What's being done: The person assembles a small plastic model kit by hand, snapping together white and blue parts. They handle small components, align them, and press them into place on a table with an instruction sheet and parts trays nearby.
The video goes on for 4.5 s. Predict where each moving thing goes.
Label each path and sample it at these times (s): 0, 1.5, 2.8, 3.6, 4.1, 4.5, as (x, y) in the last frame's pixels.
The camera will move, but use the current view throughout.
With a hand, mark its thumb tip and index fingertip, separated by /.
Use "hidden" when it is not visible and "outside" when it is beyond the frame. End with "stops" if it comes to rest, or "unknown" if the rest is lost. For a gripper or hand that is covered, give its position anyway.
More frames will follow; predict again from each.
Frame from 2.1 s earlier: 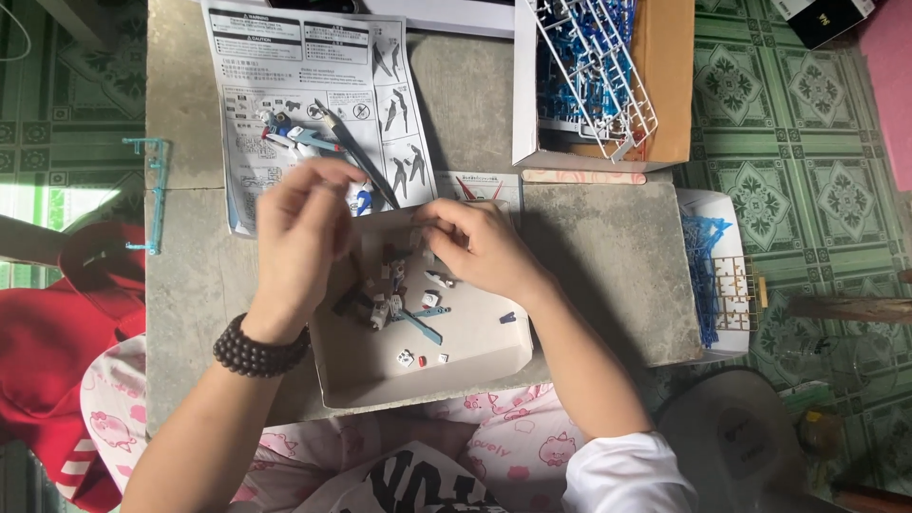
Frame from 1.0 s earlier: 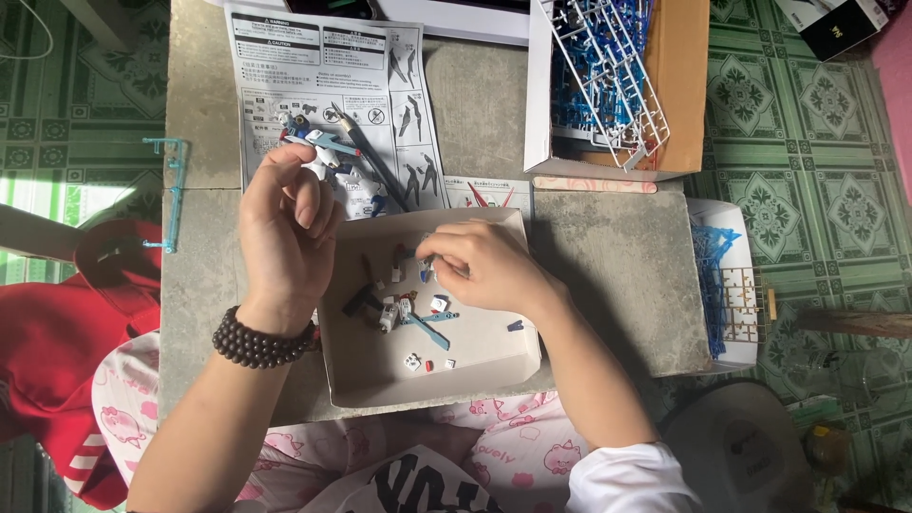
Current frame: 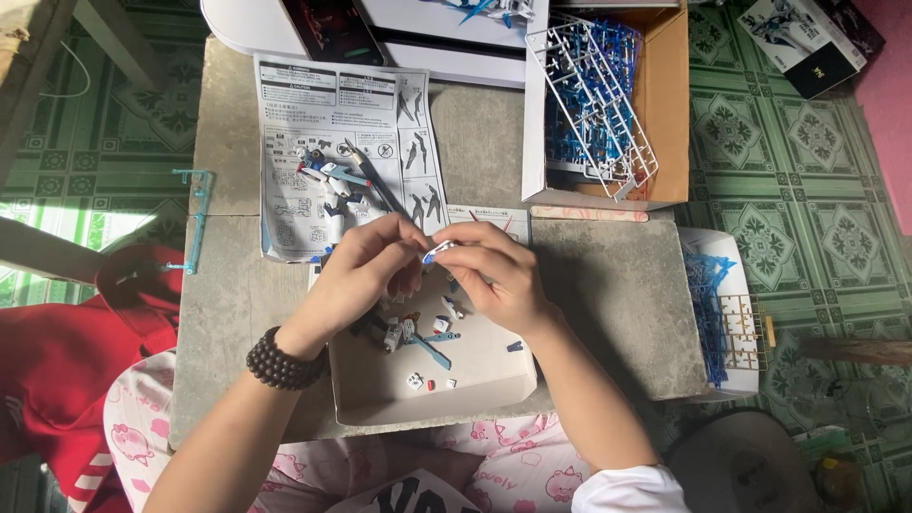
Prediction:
white and blue armor piece: (436, 252) (430, 245) (420, 238) stops
left hand: (409, 247)/(429, 256) (423, 245)/(423, 257) (408, 236)/(410, 247) stops
right hand: (446, 259)/(436, 259) (436, 264)/(433, 262) (457, 250)/(447, 248) (464, 233)/(440, 238) (462, 255)/(438, 232) (461, 266)/(437, 230)

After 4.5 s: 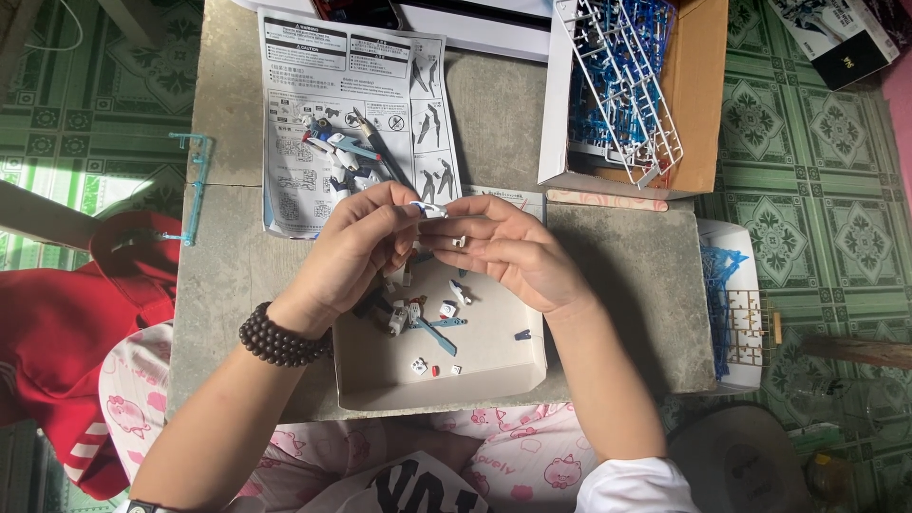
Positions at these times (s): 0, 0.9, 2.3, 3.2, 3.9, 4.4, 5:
white and blue armor piece: (429, 211) (413, 203) (441, 229) (445, 228) (450, 232) (442, 221) (441, 220)
left hand: (416, 208)/(420, 216) (394, 204)/(401, 206) (428, 230)/(431, 247) (429, 231)/(428, 261) (426, 230)/(431, 262) (418, 214)/(429, 249) (419, 215)/(429, 248)
right hand: (474, 246)/(449, 207) (453, 262)/(465, 192) (459, 234)/(444, 225) (474, 212)/(454, 211) (473, 218)/(455, 212) (476, 223)/(461, 209) (457, 258)/(464, 213)

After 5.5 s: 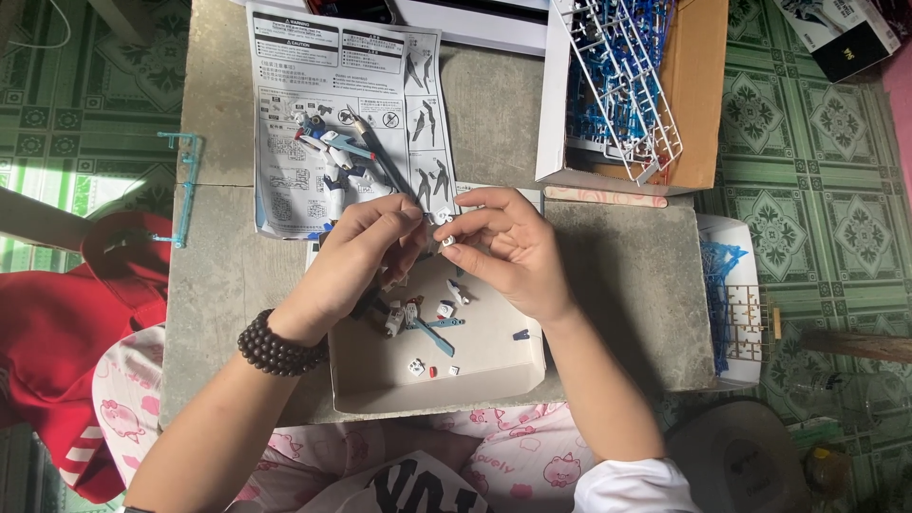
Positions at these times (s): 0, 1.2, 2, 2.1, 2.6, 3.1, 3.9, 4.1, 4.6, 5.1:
white and blue armor piece: (439, 217) (440, 218) (443, 225) (444, 225) (449, 233) (445, 223) (426, 211) stops
small white square joint piece: (449, 241) (454, 249) (456, 223) (456, 224) (455, 229) hidden hidden hidden hidden hidden
left hand: (414, 211)/(425, 245) (414, 211)/(427, 245) (422, 224)/(428, 257) (424, 227)/(432, 260) (437, 246)/(440, 280) (432, 237)/(435, 271) (425, 220)/(430, 253) stops
right hand: (445, 256)/(457, 202) (452, 261)/(454, 240) (468, 221)/(453, 210) (469, 220)/(453, 210) (464, 221)/(451, 211) (477, 231)/(460, 224) (458, 264)/(455, 253) (463, 256)/(456, 252) (456, 254)/(452, 250) (454, 254)/(441, 248)

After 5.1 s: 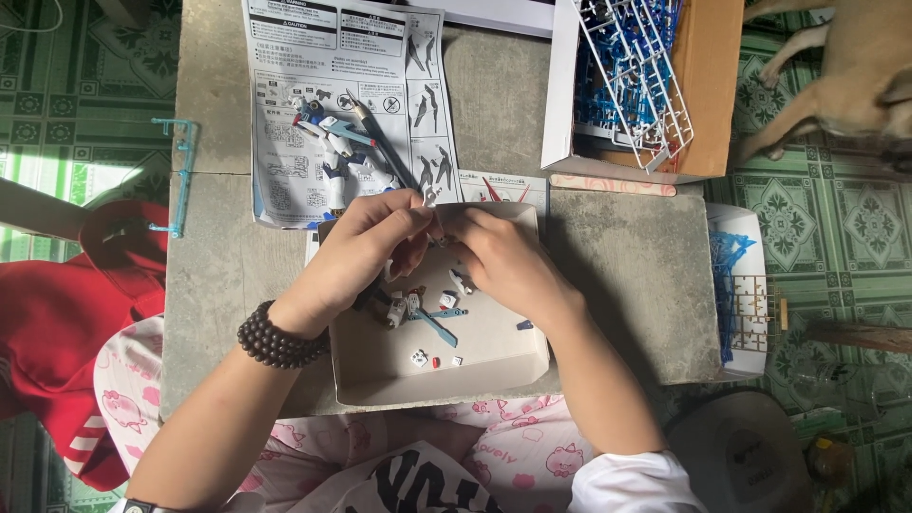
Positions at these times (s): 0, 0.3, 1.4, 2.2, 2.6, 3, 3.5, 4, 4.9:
white and blue armor piece: (429, 197) (413, 182) (418, 184) hidden hidden hidden (436, 209) (424, 198) (445, 216)
small white square joint piece: hidden (442, 240) (454, 248) (455, 245) (456, 245) (455, 248) (446, 261) (448, 249) (457, 222)
left hand: (426, 211)/(431, 245) (406, 191)/(424, 220) (414, 196)/(424, 225) (409, 199)/(428, 229) (411, 196)/(429, 228) (416, 202)/(430, 238) (428, 214)/(435, 246) (419, 203)/(427, 237) (434, 226)/(439, 266)
right hand: (455, 244)/(442, 238) (450, 243)/(439, 233) (446, 251)/(432, 242) (444, 250)/(432, 235) (443, 251)/(433, 236) (446, 254)/(437, 241) (435, 265)/(430, 254) (438, 256)/(445, 246) (457, 232)/(454, 220)

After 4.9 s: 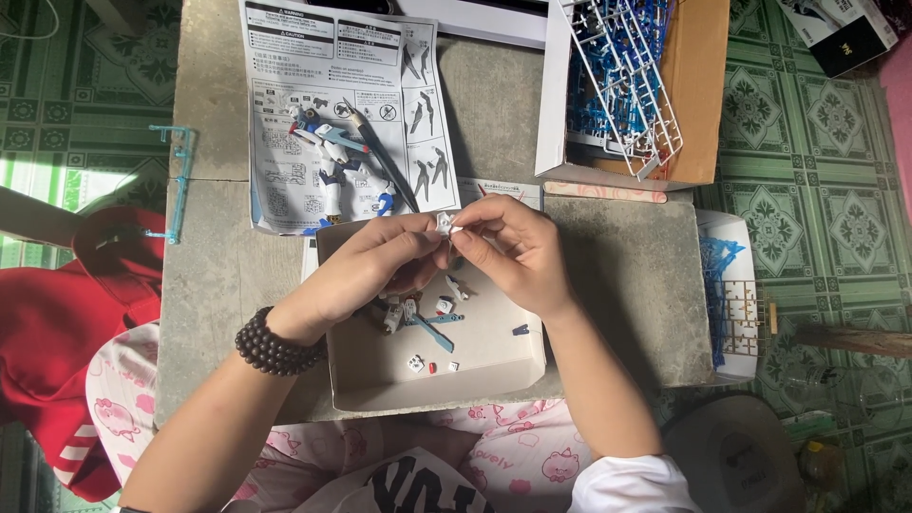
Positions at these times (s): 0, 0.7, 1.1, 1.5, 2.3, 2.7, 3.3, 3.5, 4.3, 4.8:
white and blue armor piece: (443, 224) (373, 160) (392, 176) (399, 175) (434, 218) (431, 205) (441, 217) (444, 218) (427, 206) (435, 210)
white angular armor piece: hidden (396, 254) (404, 269) (423, 249) (442, 262) (447, 256) (454, 253) (457, 246) (442, 225) (448, 222)
left hand: (432, 234)/(437, 273) (364, 174)/(394, 190) (383, 187)/(414, 201) (392, 186)/(421, 209) (432, 224)/(441, 241) (420, 215)/(443, 249) (438, 229)/(450, 248) (440, 232)/(451, 248) (418, 217)/(436, 242) (431, 221)/(435, 234)
right hand: (455, 240)/(452, 227) (424, 262)/(416, 261) (420, 260)/(402, 268) (439, 245)/(431, 245) (451, 242)/(443, 253) (458, 241)/(453, 245) (465, 235)/(454, 242) (471, 230)/(461, 235) (459, 230)/(456, 225) (454, 230)/(452, 228)

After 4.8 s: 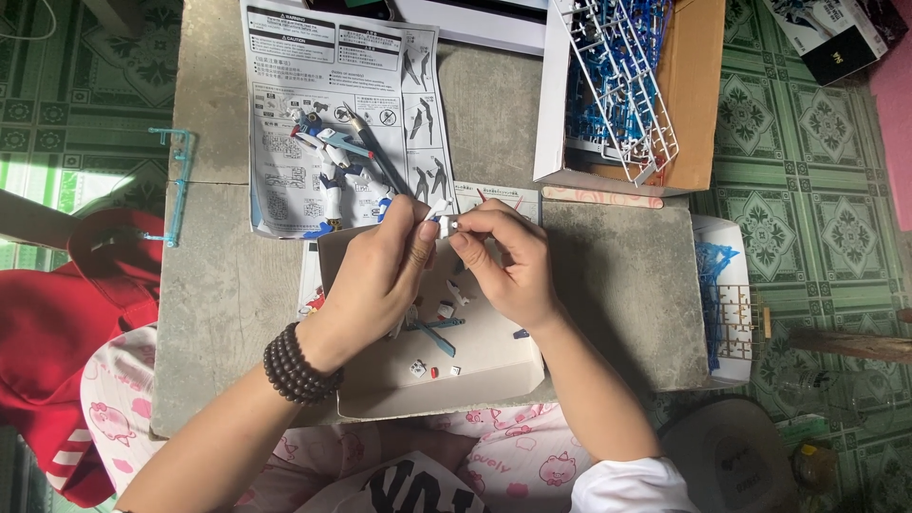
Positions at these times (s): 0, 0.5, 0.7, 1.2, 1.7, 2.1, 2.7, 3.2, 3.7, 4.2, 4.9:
white and blue armor piece: (435, 212) (436, 209) (442, 213) (446, 225) (444, 235) (446, 223) (440, 211) (449, 227) (449, 217) (444, 211) (443, 211)
left hand: (431, 224)/(434, 237) (421, 220)/(424, 216) (418, 215)/(429, 206) (415, 215)/(441, 200) (415, 218)/(447, 204) (428, 221)/(441, 213) (425, 222)/(426, 218) (418, 217)/(416, 210) (422, 216)/(430, 211) (419, 218)/(425, 210) (417, 220)/(423, 214)
right hand: (454, 233)/(452, 231) (468, 223)/(464, 230) (467, 221)/(463, 228) (462, 227)/(457, 232) (471, 235)/(458, 241) (466, 227)/(458, 230) (465, 223)/(460, 225) (464, 224)/(455, 229) (475, 222)/(467, 231) (471, 227)/(469, 237) (471, 230)/(466, 236)

